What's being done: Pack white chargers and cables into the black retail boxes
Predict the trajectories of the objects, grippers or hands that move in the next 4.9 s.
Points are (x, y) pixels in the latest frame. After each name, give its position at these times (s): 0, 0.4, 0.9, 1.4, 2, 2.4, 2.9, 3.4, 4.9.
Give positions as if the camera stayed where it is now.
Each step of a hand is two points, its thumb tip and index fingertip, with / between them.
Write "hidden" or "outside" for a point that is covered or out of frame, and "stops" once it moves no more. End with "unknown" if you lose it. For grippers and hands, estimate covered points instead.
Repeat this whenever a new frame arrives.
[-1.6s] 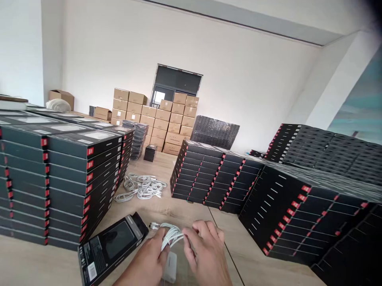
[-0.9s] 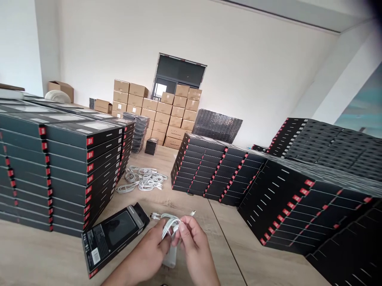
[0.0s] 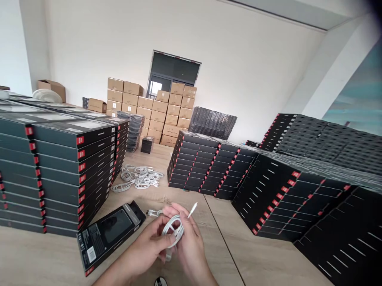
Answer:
white coiled cable: (174, 230) (199, 235) (197, 223) (166, 223) (168, 226) (166, 227) (162, 231) (162, 229) (168, 241)
clear plastic tray with white charger: (164, 269) (164, 269) (178, 229) (163, 213) (164, 211) (163, 212) (160, 220) (160, 218) (167, 229)
left hand: (177, 233)/(177, 229) (156, 254)/(148, 259) (169, 233)/(164, 231) (163, 216)/(158, 206) (164, 215)/(158, 207) (162, 214)/(157, 209) (159, 221)/(160, 201) (160, 217)/(157, 198) (170, 232)/(170, 206)
right hand: (183, 209)/(174, 205) (201, 207)/(201, 206) (206, 206)/(200, 201) (176, 216)/(175, 200) (178, 216)/(176, 204) (169, 222)/(169, 206) (170, 221)/(167, 204) (177, 214)/(173, 206) (177, 215)/(175, 203)

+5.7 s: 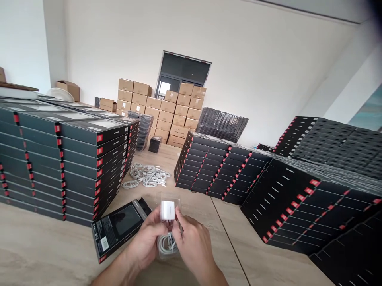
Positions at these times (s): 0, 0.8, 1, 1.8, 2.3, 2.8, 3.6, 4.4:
white coiled cable: (167, 243) (170, 239) (169, 239) (168, 229) (172, 224) (172, 254) (170, 203) hidden
clear plastic tray with white charger: (168, 226) (168, 223) (167, 223) (168, 213) (172, 210) (177, 236) (182, 204) (176, 211)
black retail box with window: (120, 227) (120, 227) (120, 227) (120, 227) (120, 227) (120, 227) (139, 226) (142, 222)
left hand: (169, 232)/(173, 207) (167, 229)/(167, 204) (167, 230)/(169, 204) (168, 221)/(169, 201) (175, 227)/(172, 207) (168, 238)/(171, 207) (152, 232)/(159, 202) (157, 232)/(165, 196)
right hand: (177, 222)/(173, 206) (183, 223)/(176, 203) (180, 223)/(175, 203) (176, 228)/(175, 213) (177, 228)/(179, 217) (192, 215)/(189, 204) (198, 212)/(201, 201) (200, 212)/(193, 199)

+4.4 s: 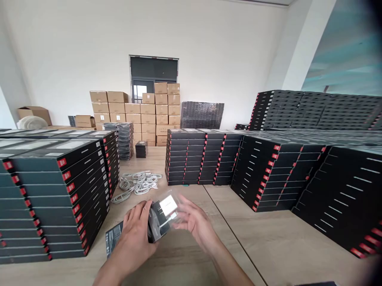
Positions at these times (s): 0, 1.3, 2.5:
clear plastic tray with white charger: (165, 211) (162, 234) (161, 233)
black retail box with window: (131, 232) (154, 231) (157, 233)
left hand: (152, 237)/(153, 199) (156, 221)/(152, 201) (149, 214)/(157, 213)
right hand: (187, 204)/(181, 193) (177, 195)/(171, 188) (175, 214)/(168, 214)

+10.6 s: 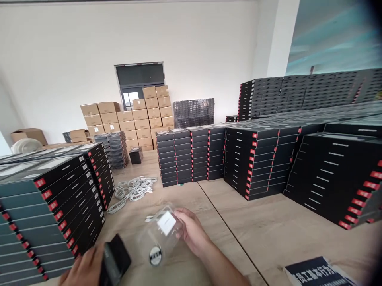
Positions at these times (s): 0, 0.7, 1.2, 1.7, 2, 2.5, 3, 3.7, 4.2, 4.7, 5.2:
black retail box with window: (114, 258) outside stops
clear plastic tray with white charger: (160, 237) (145, 252) (147, 265) stops
white coiled cable: (153, 217) (157, 214) (132, 213) (144, 225) (149, 220) (147, 221) (150, 223) (150, 220) (146, 222) (146, 222) (147, 227)
right hand: (173, 212)/(174, 215) (166, 218)/(164, 215) (141, 230)/(143, 234) (155, 211)/(153, 213) (161, 205)/(160, 209) (166, 201)/(165, 205) (167, 203)/(169, 198) (164, 213)/(164, 219) (155, 213)/(157, 223) (150, 218)/(152, 223) (152, 215)/(156, 213)

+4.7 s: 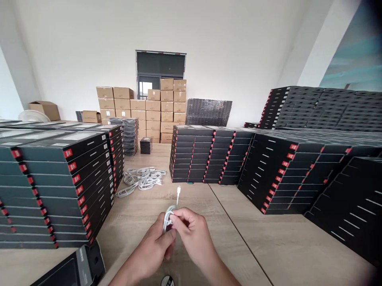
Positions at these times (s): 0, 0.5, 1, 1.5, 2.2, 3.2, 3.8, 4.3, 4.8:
clear plastic tray with white charger: (167, 265) (167, 265) (167, 265) (167, 265) (167, 265) (176, 216) (161, 204) (163, 207) (160, 208)
white coiled cable: (169, 218) (170, 223) (169, 217) (169, 226) (171, 231) (194, 215) (168, 214) (170, 219) (166, 222)
left hand: (177, 223)/(176, 229) (175, 222)/(175, 226) (169, 217)/(170, 224) (171, 220)/(171, 224) (177, 220)/(180, 226) (171, 222)/(162, 208) (165, 211)/(157, 203) (168, 215)/(165, 207) (167, 213)/(163, 208)
right hand: (170, 214)/(170, 218) (174, 211)/(175, 209) (179, 205)/(178, 213) (177, 216)/(171, 222) (170, 212)/(167, 202) (203, 196)/(193, 201) (176, 208)/(174, 192) (178, 209)/(173, 198) (172, 215)/(169, 202)

